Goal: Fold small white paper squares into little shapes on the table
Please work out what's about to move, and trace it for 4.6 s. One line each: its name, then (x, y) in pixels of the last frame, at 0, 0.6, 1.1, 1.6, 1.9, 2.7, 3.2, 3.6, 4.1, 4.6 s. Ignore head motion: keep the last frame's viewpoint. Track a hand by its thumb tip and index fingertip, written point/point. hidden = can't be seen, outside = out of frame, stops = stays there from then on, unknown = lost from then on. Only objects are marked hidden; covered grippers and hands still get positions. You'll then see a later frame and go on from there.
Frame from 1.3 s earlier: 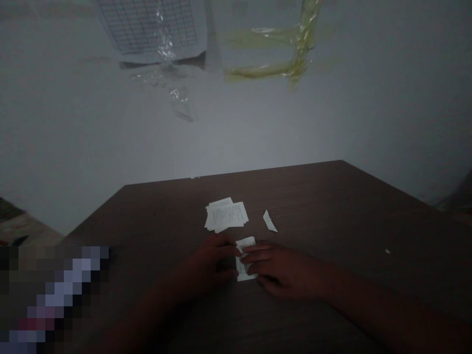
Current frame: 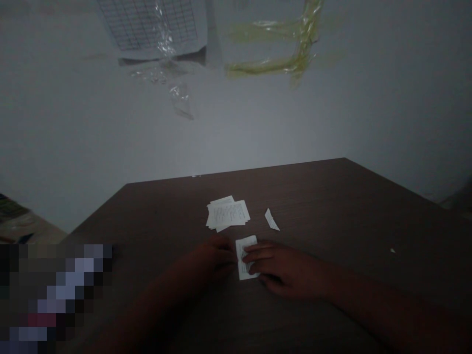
left hand: (231, 268)/(238, 272) (229, 262)/(236, 260) (234, 260)/(237, 261) (238, 261)/(236, 261) (240, 261)/(240, 254) (237, 261)/(243, 256) (235, 261)/(243, 256) (234, 261)/(243, 256) (241, 276)/(246, 263) (241, 277)/(246, 261)
right hand: (260, 282)/(246, 284) (259, 282)/(246, 284) (259, 282)/(246, 285) (257, 282)/(245, 286) (257, 280)/(245, 287) (255, 255)/(247, 261) (252, 248)/(246, 251) (256, 258)/(249, 253) (258, 273)/(252, 262) (256, 245)/(255, 250)

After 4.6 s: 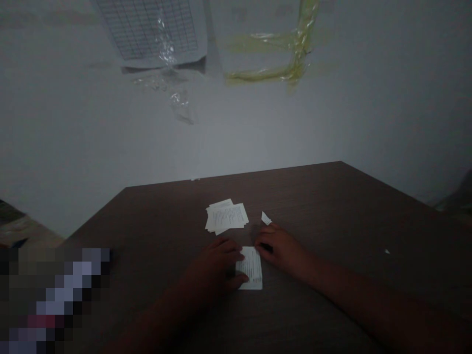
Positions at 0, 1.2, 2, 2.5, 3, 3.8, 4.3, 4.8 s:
left hand: (240, 280)/(245, 264) (241, 281)/(246, 265) (242, 280)/(245, 264) (240, 278)/(245, 265) (240, 281)/(244, 265) (239, 284)/(257, 287) (245, 293)/(263, 290) (242, 299)/(260, 294)
right hand: (255, 248)/(254, 253) (259, 293)/(251, 255) (260, 248)/(256, 250) (259, 261)/(256, 251) (259, 298)/(250, 251) (260, 263)/(254, 259) (258, 249)/(256, 253) (257, 257)/(253, 254)

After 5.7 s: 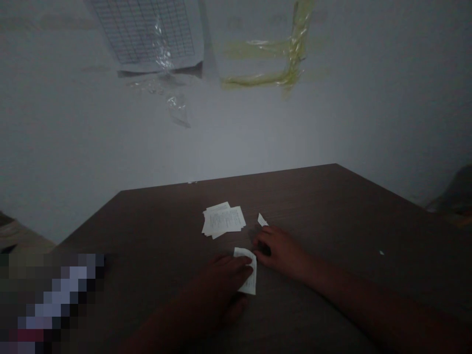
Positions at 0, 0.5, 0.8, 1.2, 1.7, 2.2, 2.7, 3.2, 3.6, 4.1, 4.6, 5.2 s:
left hand: (241, 299)/(257, 274) (237, 297)/(255, 268) (237, 296)/(255, 272) (235, 284)/(253, 270) (237, 285)/(254, 271) (238, 286)/(252, 272) (236, 287)/(246, 264) (237, 289)/(246, 260) (243, 293)/(249, 257) (249, 293)/(250, 259) (248, 290)/(253, 260) (241, 288)/(252, 261)
right hand: (256, 253)/(255, 252) (256, 257)/(256, 254) (252, 277)/(251, 258) (254, 301)/(247, 259) (254, 263)/(253, 255) (255, 247)/(256, 251) (260, 256)/(256, 257) (260, 258)/(256, 259) (261, 260)/(256, 259) (261, 260)/(255, 256) (255, 264)/(254, 258) (253, 264)/(255, 260)

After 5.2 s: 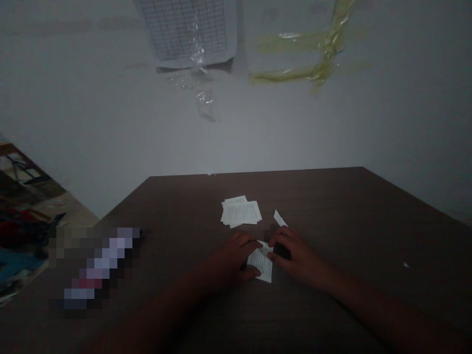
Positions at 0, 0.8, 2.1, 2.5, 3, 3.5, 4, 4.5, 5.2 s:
left hand: (253, 274)/(265, 252) (255, 274)/(266, 250) (253, 271)/(263, 269) (258, 279)/(265, 271) (264, 280)/(267, 277) (255, 293)/(258, 289) (254, 297)/(265, 286) unknown
right hand: (266, 255)/(267, 252) (266, 255)/(267, 251) (270, 256)/(262, 247) (266, 270)/(258, 252) (276, 255)/(263, 251) (274, 253)/(266, 249) (275, 254)/(272, 251) (270, 256)/(269, 254) (270, 250)/(269, 250)

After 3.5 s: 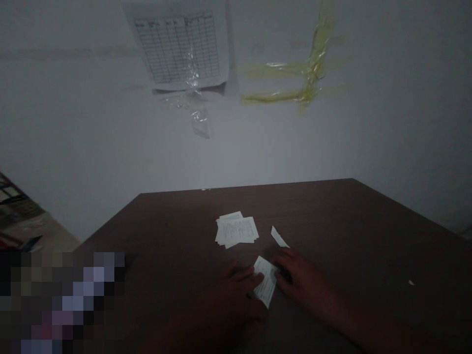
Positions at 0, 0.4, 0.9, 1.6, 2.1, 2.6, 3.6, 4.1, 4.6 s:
right hand: (274, 276)/(265, 272) (275, 277)/(272, 274) (270, 280)/(269, 278) (270, 272)/(269, 273) (272, 277)/(269, 276) (270, 281)/(259, 281) (272, 290)/(251, 281) (270, 291)/(252, 286) (266, 308)/(248, 285)

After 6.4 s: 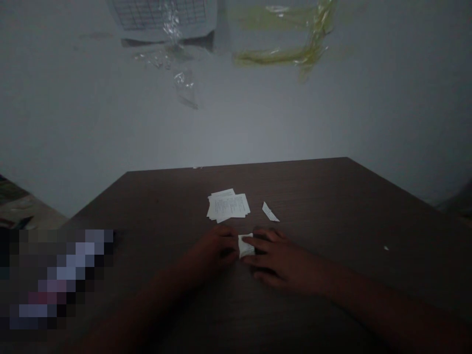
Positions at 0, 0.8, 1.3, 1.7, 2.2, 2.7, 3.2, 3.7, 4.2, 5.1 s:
left hand: (236, 255)/(238, 262) (231, 251)/(240, 249) (232, 248)/(240, 245) (232, 249)/(240, 240) (232, 250)/(243, 251) (238, 254)/(245, 251) (239, 254)/(248, 246) (242, 259)/(253, 250) stops
right hand: (252, 278)/(238, 265) (249, 279)/(236, 260) (251, 265)/(235, 256) (248, 252)/(240, 252) (246, 255)/(241, 251) (250, 256)/(243, 254) (249, 245)/(245, 248) (249, 263)/(245, 253) (253, 241)/(252, 245) (254, 256)/(249, 248)

